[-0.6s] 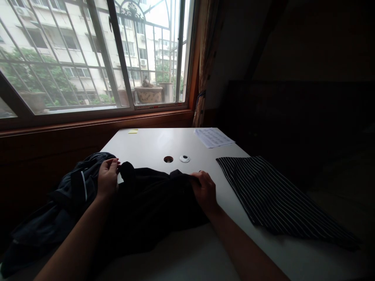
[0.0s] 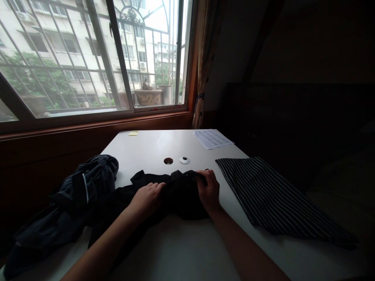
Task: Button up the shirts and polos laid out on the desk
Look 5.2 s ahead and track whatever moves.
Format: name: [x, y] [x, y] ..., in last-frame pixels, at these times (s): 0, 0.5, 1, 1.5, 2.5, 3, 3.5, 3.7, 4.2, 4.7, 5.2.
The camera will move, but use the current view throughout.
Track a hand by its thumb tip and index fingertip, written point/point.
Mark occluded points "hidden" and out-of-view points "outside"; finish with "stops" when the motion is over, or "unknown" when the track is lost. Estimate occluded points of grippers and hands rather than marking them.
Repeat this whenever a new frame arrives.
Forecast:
black polo shirt: [159, 205] [123, 208] [95, 211] [74, 213] [27, 230] stops
black shirt with white stripes: [272, 198] [272, 198] [272, 198] [272, 198] [272, 198] [262, 199] [162, 232] [161, 223] [169, 220] [172, 223] [180, 217]
right hand: [198, 176]/[197, 174] [213, 171]/[209, 168] [202, 175]/[197, 175] [199, 177]/[193, 176] [228, 179]/[233, 173] [212, 184]/[213, 190] [139, 188]/[138, 189] [168, 162]/[164, 159] [201, 172]/[199, 176] [203, 193]/[203, 182] [230, 172]/[226, 170]

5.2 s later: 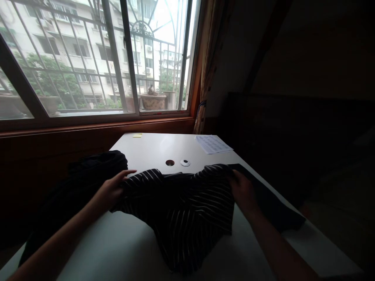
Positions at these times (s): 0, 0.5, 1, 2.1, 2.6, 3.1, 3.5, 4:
black shirt with white stripes: [182, 209] [185, 177] [181, 188] [162, 224] [159, 221] [154, 217] [184, 224] [175, 224]
left hand: [131, 185]/[137, 173] [121, 143]/[123, 137] [153, 209]/[158, 199] unknown
right hand: [226, 173]/[223, 172] [257, 148]/[257, 144] [205, 194]/[201, 189] [187, 201]/[184, 184] [176, 199]/[174, 180] [180, 180]/[180, 182] [210, 155]/[207, 155] [226, 158]/[224, 154]

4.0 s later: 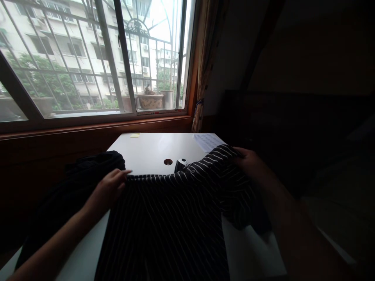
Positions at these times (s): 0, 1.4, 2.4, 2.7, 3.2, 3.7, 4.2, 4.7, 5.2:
black shirt with white stripes: [173, 222] [173, 221] [175, 214] [175, 210] [176, 208] [176, 207] stops
left hand: [126, 182]/[134, 173] [144, 207]/[142, 209] [170, 176]/[175, 173] [172, 178]/[175, 175] [172, 177]/[175, 174] [173, 174]/[173, 175] stops
right hand: [224, 155]/[222, 151] [193, 205]/[190, 204] [181, 176]/[178, 172] [179, 175]/[181, 176] [179, 179]/[180, 180] [175, 181]/[177, 183] [179, 175]/[176, 164] [179, 174]/[177, 173] [178, 175]/[178, 171]

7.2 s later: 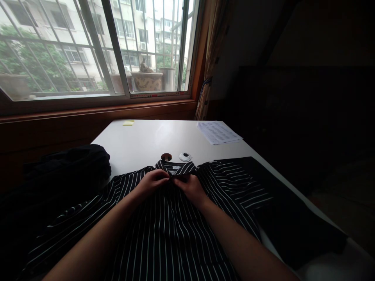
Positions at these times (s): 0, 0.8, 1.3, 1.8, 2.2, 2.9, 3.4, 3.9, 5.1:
left hand: [170, 180]/[170, 179] [170, 179]/[170, 179] [166, 174]/[170, 170] [163, 176]/[166, 168] [166, 178]/[166, 167] [165, 177]/[162, 165] [163, 173]/[163, 169] [168, 178]/[165, 182] [170, 186]/[170, 185]
right hand: [174, 180]/[172, 177] [174, 181]/[176, 173] [179, 176]/[176, 174] [190, 170]/[188, 168] [193, 167]/[192, 177] [196, 166]/[195, 178] [196, 166]/[194, 177] [193, 167]/[188, 165] [175, 187]/[175, 188]

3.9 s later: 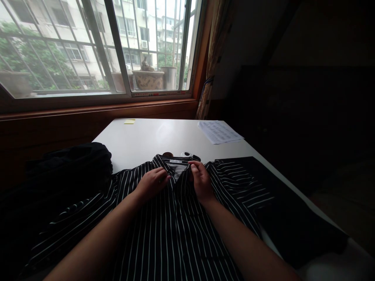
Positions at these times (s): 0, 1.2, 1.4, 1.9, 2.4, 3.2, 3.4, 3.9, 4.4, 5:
left hand: [169, 176]/[167, 180] [172, 184]/[171, 184] [172, 185]/[171, 183] [172, 185]/[171, 184] [171, 186]/[170, 184] [171, 188]/[172, 186] stops
right hand: [195, 166]/[189, 164] [176, 185]/[177, 187] [176, 189]/[176, 188] [176, 189]/[176, 188] [176, 187]/[176, 187] [176, 188]/[176, 188] [176, 188]/[175, 187] [176, 188]/[175, 187] [175, 189]/[175, 188] [177, 186]/[170, 179]

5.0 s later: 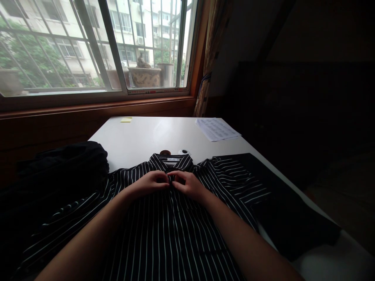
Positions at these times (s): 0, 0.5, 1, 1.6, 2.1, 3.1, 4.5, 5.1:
black shirt with white stripes: [171, 222] [171, 222] [172, 222] [172, 222] [171, 222] [171, 221] [168, 215] [168, 212]
left hand: [169, 185]/[169, 185] [169, 181]/[169, 182] [159, 176]/[164, 173] [159, 175]/[164, 171] [158, 175]/[164, 171] [161, 176]/[165, 167] [151, 173]/[152, 166] [152, 164]/[151, 160]
right hand: [174, 184]/[168, 177] [175, 182]/[172, 179] [176, 182]/[172, 179] [176, 183]/[173, 182] [180, 180]/[178, 180] [179, 174]/[174, 172] [176, 176]/[180, 164] [173, 168]/[178, 158]

